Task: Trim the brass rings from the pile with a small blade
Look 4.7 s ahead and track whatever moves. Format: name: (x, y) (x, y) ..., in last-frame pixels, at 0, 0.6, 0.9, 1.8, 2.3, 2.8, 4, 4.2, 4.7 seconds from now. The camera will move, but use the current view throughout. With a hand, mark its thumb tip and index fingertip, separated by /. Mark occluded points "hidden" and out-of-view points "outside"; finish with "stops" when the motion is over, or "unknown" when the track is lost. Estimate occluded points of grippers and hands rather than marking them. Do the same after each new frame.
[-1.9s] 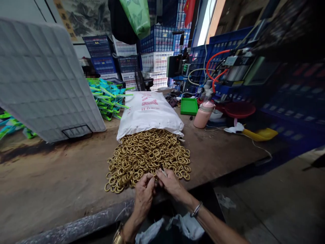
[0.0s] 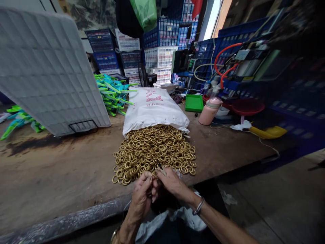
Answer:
small white-handled blade: (161, 171) (162, 173) (161, 175) (163, 176) (162, 185) (181, 166) (175, 169) (175, 172) (173, 173)
handful of brass rings: hidden (148, 195) hidden hidden hidden (156, 206) hidden hidden hidden
brass ring: (154, 176) (152, 177) (153, 183) (155, 183) (156, 185) hidden hidden hidden hidden
brass ring: hidden hidden hidden hidden hidden hidden (166, 170) (165, 173) (162, 176)
left hand: (151, 176)/(152, 180) (150, 177)/(149, 179) (152, 178)/(152, 182) (154, 184)/(155, 188) (157, 184)/(157, 189) (160, 186)/(163, 194) (167, 170)/(165, 170) (163, 171)/(162, 174) (161, 173)/(161, 177)
right hand: (158, 170)/(159, 179) (156, 172)/(158, 178) (155, 173)/(158, 180) (156, 176)/(158, 185) (165, 189)/(161, 189) (182, 169)/(179, 166) (170, 169)/(168, 169) (167, 170)/(166, 172) (164, 171)/(163, 174)

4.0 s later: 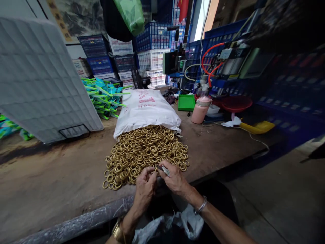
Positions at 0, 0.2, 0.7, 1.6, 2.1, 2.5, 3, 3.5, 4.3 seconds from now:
small white-handled blade: (166, 170) (165, 173) (163, 174) (161, 170) (158, 174) (160, 172) (154, 183) (160, 174) (155, 180)
brass ring: (157, 171) (155, 175) (153, 178) (153, 179) (151, 180) (151, 183) (147, 184) (148, 184) (147, 187)
left hand: (156, 172)/(155, 172) (153, 173)/(153, 176) (151, 175)/(151, 179) (152, 179)/(152, 182) (151, 179)/(153, 186) (150, 181)/(152, 187) (150, 182)/(150, 188) (146, 185)/(148, 190) (146, 184)/(145, 185)
right hand: (161, 170)/(159, 171) (157, 171)/(156, 174) (154, 173)/(154, 176) (154, 172)/(156, 181) (151, 175)/(153, 180) (152, 175)/(153, 180) (161, 186)/(156, 186) (159, 175)/(158, 179) (148, 179)/(151, 186)

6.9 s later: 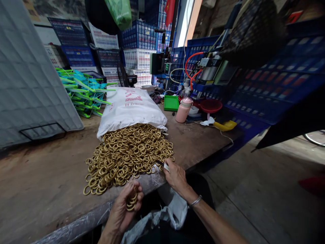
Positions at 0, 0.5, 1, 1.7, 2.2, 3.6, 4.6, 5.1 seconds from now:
small white-handled blade: (166, 166) (149, 175) (149, 175) (144, 182) (144, 180) (155, 176) (149, 172) (146, 184)
handful of brass rings: (132, 200) (134, 199) (136, 197) hidden hidden (135, 200) (135, 202) (137, 214)
brass ring: hidden hidden hidden hidden hidden (150, 178) (140, 182) (139, 183)
left hand: (135, 184)/(137, 183) (138, 178)/(140, 181) (139, 177)/(140, 183) (138, 179)/(138, 183) (138, 178)/(138, 184) (140, 181)/(138, 185) (138, 182)/(138, 187) (137, 181)/(136, 189)
right hand: (167, 168)/(165, 166) (144, 174)/(143, 176) (142, 176)/(144, 179) (149, 187)/(143, 186) (150, 185)/(144, 184) (156, 178)/(153, 176) (144, 176)/(143, 181) (147, 188)/(143, 189)

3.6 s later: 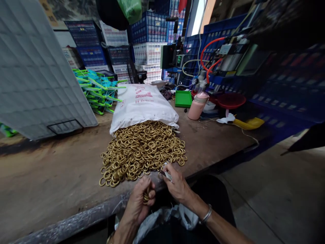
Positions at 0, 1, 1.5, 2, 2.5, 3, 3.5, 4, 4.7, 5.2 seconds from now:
small white-handled blade: (166, 174) (159, 170) (156, 182) (161, 166) (150, 159) (169, 158) (167, 167) (170, 168) (173, 168) (163, 181)
handful of brass rings: (146, 196) (146, 198) (148, 210) (149, 220) hidden hidden hidden hidden hidden hidden
brass ring: (160, 176) (151, 179) (150, 180) hidden hidden hidden hidden hidden hidden hidden
brass ring: hidden hidden hidden hidden hidden (163, 163) (158, 173) (160, 173) (166, 177) (159, 179)
left hand: (150, 178)/(149, 182) (149, 179)/(149, 184) (148, 178)/(147, 185) (154, 198)/(155, 206) (147, 202)/(145, 201) (152, 178)/(151, 175) (157, 170)/(157, 174) (161, 172)/(161, 175) (164, 175)/(165, 183) (158, 180)/(158, 185)
right hand: (167, 176)/(164, 174) (154, 173)/(153, 178) (158, 186)/(153, 186) (163, 168)/(158, 167) (155, 162)/(151, 160) (162, 157)/(161, 160) (160, 168)/(162, 175) (162, 170)/(163, 172) (166, 170)/(167, 175) (167, 186)/(161, 186)

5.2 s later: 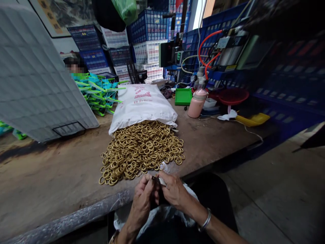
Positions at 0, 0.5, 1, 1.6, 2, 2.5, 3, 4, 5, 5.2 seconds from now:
small white-handled blade: (160, 180) (159, 173) (154, 159) (161, 171) (161, 172) (157, 178) (159, 168) (163, 168) (162, 169) (156, 179)
brass ring: (154, 178) (152, 185) (144, 183) hidden hidden hidden hidden hidden hidden hidden
brass ring: hidden hidden hidden (153, 174) (153, 176) (152, 177) (151, 182) hidden hidden hidden
brass ring: hidden hidden hidden hidden hidden hidden hidden (155, 170) (153, 177) (149, 177)
left hand: (153, 179)/(154, 183) (151, 185)/(153, 193) (143, 181)/(146, 178) (151, 173)/(153, 175) (153, 177)/(154, 185) (150, 177)/(151, 182) (149, 182)/(152, 189) unknown
right hand: (163, 184)/(158, 185) (167, 179)/(160, 174) (160, 162)/(155, 159) (155, 171)/(157, 177) (154, 174)/(156, 178) (159, 180)/(157, 183) (164, 172)/(159, 170) (157, 167)/(156, 172) (156, 170)/(157, 179) (158, 180)/(154, 182)

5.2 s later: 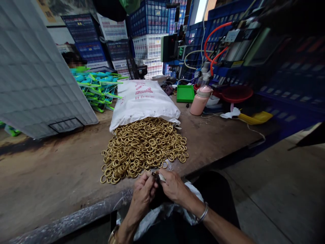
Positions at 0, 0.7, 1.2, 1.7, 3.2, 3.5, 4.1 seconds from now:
small white-handled blade: (160, 177) (157, 144) (153, 143) (159, 168) (156, 144) (154, 143) (164, 162)
small bunch of brass rings: hidden (146, 192) (142, 184) hidden (144, 191) (142, 189) hidden
left hand: (154, 174)/(155, 181) (148, 175)/(152, 179) (145, 169)/(146, 172) (152, 173)/(153, 179) (147, 175)/(150, 178) (144, 175)/(147, 178) (154, 179)/(158, 172)
right hand: (162, 178)/(158, 180) (159, 146)/(157, 143) (157, 146)/(153, 146) (153, 168)/(154, 175) (158, 146)/(156, 144) (158, 144)/(156, 145) (158, 169)/(157, 169)

